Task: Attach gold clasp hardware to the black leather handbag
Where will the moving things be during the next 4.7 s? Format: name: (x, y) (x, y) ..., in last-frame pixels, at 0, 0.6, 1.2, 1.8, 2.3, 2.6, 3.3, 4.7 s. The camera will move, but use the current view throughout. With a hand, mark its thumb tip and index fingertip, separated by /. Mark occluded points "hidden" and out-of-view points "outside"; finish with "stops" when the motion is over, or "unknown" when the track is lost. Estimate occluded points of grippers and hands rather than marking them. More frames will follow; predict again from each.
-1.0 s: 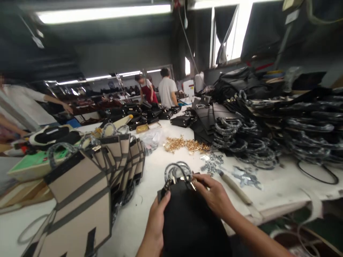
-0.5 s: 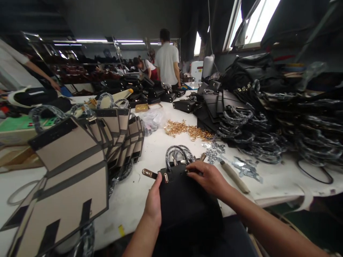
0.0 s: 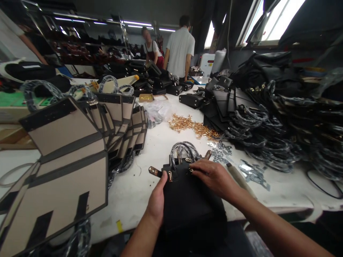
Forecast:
right hand: (194, 171)/(187, 169) (191, 171)/(184, 170) (188, 174)/(181, 175) (189, 173)/(184, 175) (190, 174)/(184, 173) (194, 175)/(186, 176) (190, 175)/(185, 174) (193, 170)/(188, 169)

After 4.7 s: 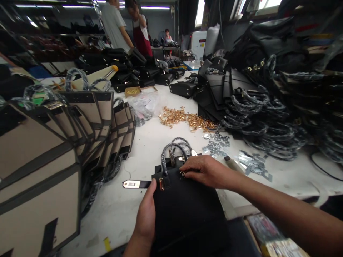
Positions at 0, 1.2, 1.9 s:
right hand: (185, 175)/(179, 174) (183, 179)/(177, 178) (181, 183)/(178, 186)

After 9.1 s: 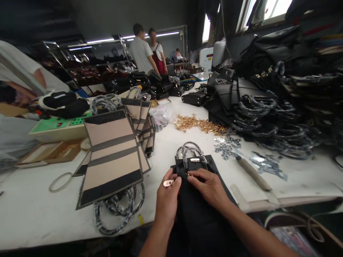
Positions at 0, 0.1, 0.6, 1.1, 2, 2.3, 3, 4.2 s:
black leather handbag with wrapped handles: (197, 196) (195, 197) (197, 201) (195, 204) (192, 202) (192, 201) (193, 203) (193, 204)
small gold clasp: (188, 175) (188, 173) (189, 182) (187, 184) (184, 184) (184, 186) stops
left hand: (178, 176)/(172, 169) (179, 178)/(173, 172) (179, 184)/(180, 179) (177, 186)/(178, 180) (177, 187)/(178, 181) (173, 186)/(178, 181) (177, 184)/(179, 184) (186, 193)/(187, 190)
right hand: (189, 177)/(186, 175) (189, 177)/(187, 175) (190, 186)/(186, 181) (188, 187)/(185, 184) (185, 188)/(181, 184) (185, 190)/(181, 188) (187, 192)/(182, 187) (186, 185)/(186, 182)

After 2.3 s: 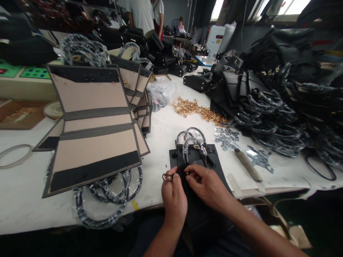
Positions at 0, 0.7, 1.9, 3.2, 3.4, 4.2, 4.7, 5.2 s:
black leather handbag with wrapped handles: (196, 189) (197, 191) (201, 192) (201, 196) (202, 194) (202, 192) (199, 193) (198, 193)
small gold clasp: (188, 173) (191, 176) (194, 175) (195, 178) (194, 178) (191, 171) hidden hidden
left hand: (176, 173)/(180, 168) (181, 170)/(181, 170) (192, 181)/(192, 178) (193, 182)/(189, 174) (193, 181)/(188, 172) (182, 173)/(180, 167) stops
right hand: (189, 177)/(184, 175) (191, 179)/(186, 174) (195, 172)/(191, 169) (195, 177)/(192, 171) (197, 175)/(192, 167) (194, 174)/(189, 170) (192, 173)/(187, 170) (190, 172)/(184, 169)

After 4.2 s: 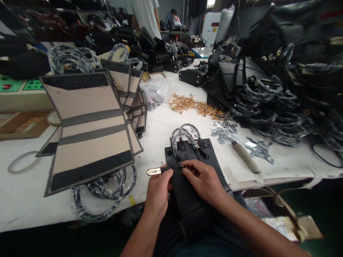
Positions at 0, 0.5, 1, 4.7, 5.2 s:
black leather handbag with wrapped handles: (193, 187) (189, 188) (189, 188) (209, 172) (188, 152)
small gold clasp: (182, 167) hidden hidden (191, 172) (190, 174)
left hand: (173, 169)/(173, 164) (174, 170)/(175, 164) (174, 172)/(174, 164) (195, 159)/(191, 156) unknown
right hand: (185, 170)/(181, 166) (183, 169)/(178, 167) (181, 168)/(176, 166) (225, 152)/(220, 148) (205, 136)/(200, 135)

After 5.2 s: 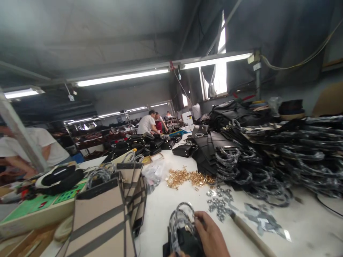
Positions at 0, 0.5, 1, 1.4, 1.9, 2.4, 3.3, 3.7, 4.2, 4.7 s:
black leather handbag with wrapped handles: (185, 246) (189, 254) outside outside outside outside outside outside outside outside
small gold clasp: (209, 228) (203, 230) (197, 232) (212, 256) (215, 252) (220, 253) (219, 254) stops
right hand: (195, 219)/(193, 218) (198, 217)/(196, 213) (202, 236)/(196, 232) (214, 253)/(210, 256) (220, 254)/(213, 255) (223, 254)/(217, 252) outside/(219, 256) outside/(217, 254) outside outside/(211, 248)

